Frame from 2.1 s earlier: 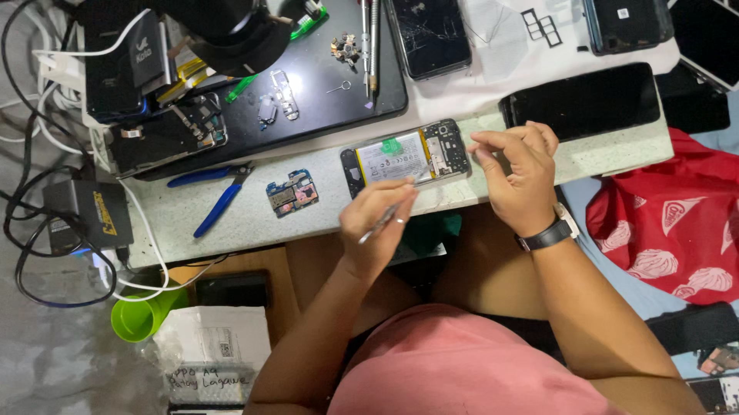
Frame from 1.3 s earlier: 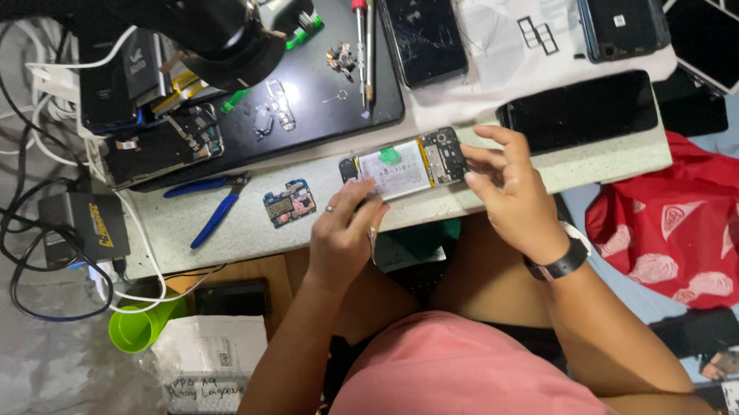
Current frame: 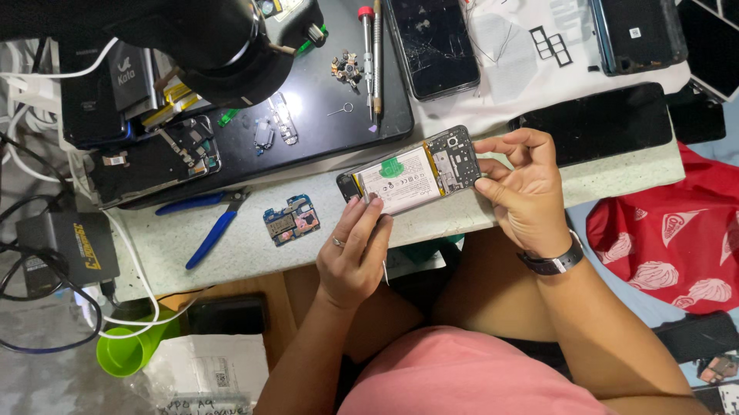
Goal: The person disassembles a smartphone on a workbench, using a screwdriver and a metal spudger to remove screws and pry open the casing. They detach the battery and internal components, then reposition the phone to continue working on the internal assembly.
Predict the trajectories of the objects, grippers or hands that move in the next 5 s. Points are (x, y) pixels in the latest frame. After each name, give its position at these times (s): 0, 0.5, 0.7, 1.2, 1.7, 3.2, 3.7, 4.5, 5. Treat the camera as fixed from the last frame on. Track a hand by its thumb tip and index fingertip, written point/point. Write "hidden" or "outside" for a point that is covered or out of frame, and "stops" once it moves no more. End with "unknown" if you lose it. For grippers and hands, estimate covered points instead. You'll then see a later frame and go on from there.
opened smartphone with exposed battery: (408, 175) (410, 185) (411, 189) stops
red-capped precision screwdriver: (369, 62) (369, 62) (369, 62) (369, 62) (369, 62) (429, 76) (459, 185) (406, 192) (402, 195)
metal spudger with brownish tip: (379, 60) (379, 60) (379, 60) (379, 60) (379, 60) (442, 74) (474, 180) (460, 177) (443, 188)
silver metal tweezers: (385, 263) (374, 266) (365, 269) (497, 208) (532, 144) (538, 167) (484, 201) (475, 193) (470, 200)
black motherboard cover plate: (454, 160) (456, 175) stops
left hand: (386, 220)/(386, 215) (377, 236)/(383, 222) (379, 232)/(386, 220) (405, 135)/(404, 132) (351, 93)/(356, 82) (439, 57)/(429, 31) (465, 169)/(456, 140) (392, 178)/(369, 153) (432, 230)/(364, 168)
right hand: (480, 184)/(509, 137) (473, 197)/(474, 174) (458, 205)/(462, 183) (486, 203)/(484, 181) (504, 182)/(502, 164) (508, 178)/(509, 169) (452, 213)/(440, 202) (464, 205)/(450, 210) (453, 216)/(447, 220)

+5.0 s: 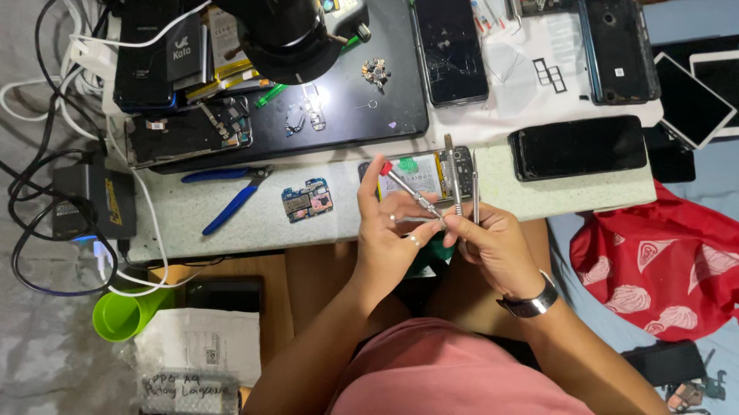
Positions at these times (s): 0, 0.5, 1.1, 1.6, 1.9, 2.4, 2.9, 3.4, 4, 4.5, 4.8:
red-capped precision screwdriver: (412, 193) (398, 199) (403, 206) (402, 207) (388, 200) (415, 148) (455, 172) (455, 171) (492, 187) (493, 174) (497, 174)
metal spudger with brownish tip: (454, 182) (446, 188) (513, 62) stops
silver metal tweezers: (476, 196) (464, 198) (523, 58) (525, 47) (511, 71) stops
left hand: (436, 227)/(381, 164) (428, 226)/(369, 170) (424, 230)/(374, 181) (421, 227)/(372, 177) (407, 222)/(355, 172) (425, 163)/(382, 123) (462, 189)/(462, 160) (461, 187)/(460, 161) (468, 204)/(508, 187) (473, 197)/(508, 171) (477, 198)/(516, 168)
right hand: (455, 218)/(449, 222) (449, 219)/(443, 227) (524, 80)/(527, 77) (532, 81)/(537, 66) (556, 97)/(558, 87) (461, 209)/(490, 159) (460, 209)/(487, 161) (462, 206)/(476, 173) (465, 206)/(473, 180) stops

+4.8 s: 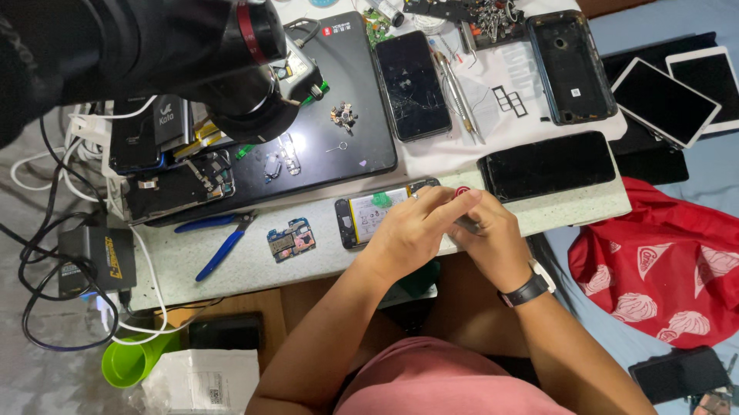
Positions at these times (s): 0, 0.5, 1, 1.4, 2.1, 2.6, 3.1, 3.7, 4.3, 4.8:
red-capped precision screwdriver: (461, 196) (457, 194) (445, 198) (442, 196) hidden hidden hidden hidden hidden hidden
left hand: (449, 218)/(476, 189) (443, 220)/(470, 190) (432, 214)/(455, 183) (431, 216)/(455, 187) (441, 219)/(470, 190) (455, 204)/(460, 174) (456, 209)/(467, 177) (457, 215)/(467, 181) (453, 219)/(475, 184) (453, 214)/(467, 178)
right hand: (448, 226)/(453, 202) (442, 224)/(456, 187) (437, 224)/(450, 190) (437, 225)/(444, 198) (441, 222)/(445, 198) (446, 226)/(449, 205) (448, 226)/(451, 208) (449, 224)/(453, 203) (447, 224)/(452, 199) (447, 225)/(452, 208)

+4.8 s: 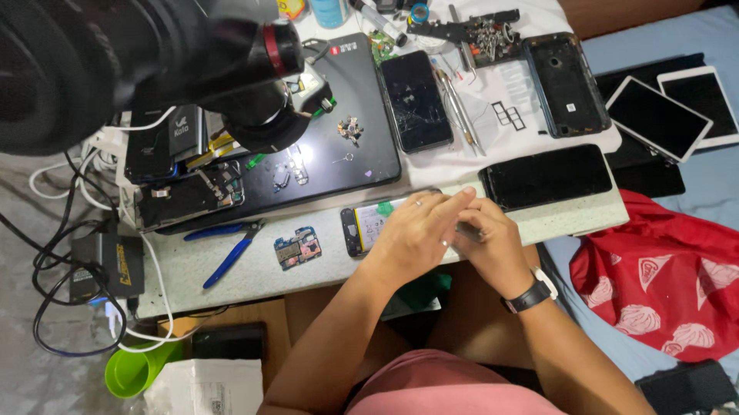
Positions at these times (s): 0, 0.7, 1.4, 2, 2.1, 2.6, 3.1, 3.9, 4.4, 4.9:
red-capped precision screwdriver: hidden hidden (417, 197) (396, 204) (397, 201) (402, 208) (374, 202) (383, 207) (381, 206) (375, 202)
left hand: (456, 221)/(470, 185) (448, 217)/(452, 185) (436, 206)/(411, 176) (403, 207)/(370, 178) (402, 208)/(371, 179) (406, 212)/(375, 184) (380, 206)/(343, 185) (388, 211)/(357, 189) (385, 210)/(354, 192) (381, 205)/(348, 188)
right hand: (450, 233)/(455, 216) (453, 226)/(450, 210) (445, 225)/(446, 216) (448, 218)/(451, 213) (449, 219)/(452, 213) (495, 28)/(493, 24) (431, 239)/(427, 189) (423, 234)/(429, 188) (425, 230)/(432, 188) (425, 232)/(448, 189)

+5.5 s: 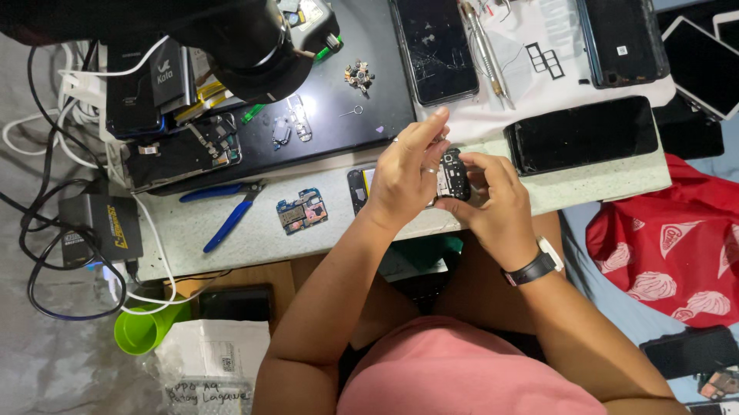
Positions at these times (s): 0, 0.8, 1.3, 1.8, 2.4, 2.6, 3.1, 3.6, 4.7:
red-capped precision screwdriver: (440, 144) hidden hidden hidden hidden (485, 141) (475, 137) (455, 137) (388, 171)
left hand: (444, 143)/(442, 109) (460, 145)/(488, 103) (462, 152)/(496, 108) (459, 156)/(490, 119) (479, 145)/(497, 111) (473, 156)/(503, 114) (466, 152)/(489, 110) (458, 144)/(469, 104) (401, 170)/(359, 145)
right hand: (437, 206)/(463, 158) (451, 187)/(463, 159) (455, 185)/(465, 160) (455, 185)/(465, 158) (456, 184)/(467, 165) (454, 184)/(464, 164) (454, 184)/(463, 157) (449, 183)/(457, 152) (493, 131)/(496, 130)

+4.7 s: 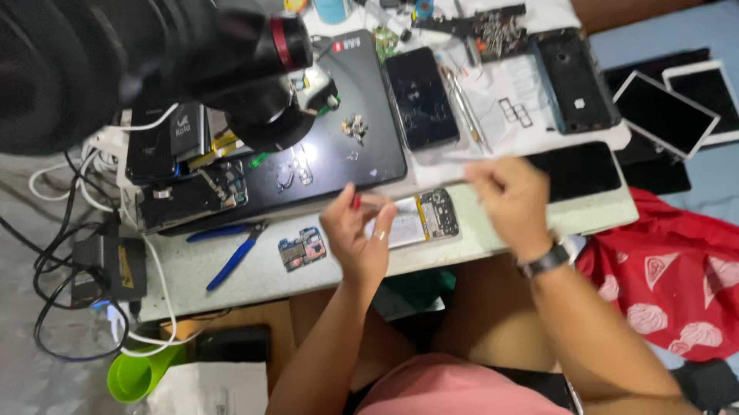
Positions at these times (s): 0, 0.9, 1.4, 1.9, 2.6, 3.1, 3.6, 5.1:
black motherboard cover plate: (439, 213) (437, 210) (436, 211) (439, 211) (441, 211) (480, 194) (576, 110) (558, 101)
left hand: (391, 206)/(352, 185) (388, 214)/(355, 194) (390, 217)/(357, 197) (393, 217)/(362, 197) (382, 215)/(349, 201) (380, 214)/(346, 201) (384, 214)/(349, 201) (385, 216)/(361, 194)
right hand: (471, 171)/(473, 170) (421, 238)/(437, 185) (425, 236)/(441, 190) (425, 235)/(441, 190) (444, 227)/(455, 185) (509, 198)/(487, 183) (585, 124)/(595, 110) (436, 239)/(438, 209)

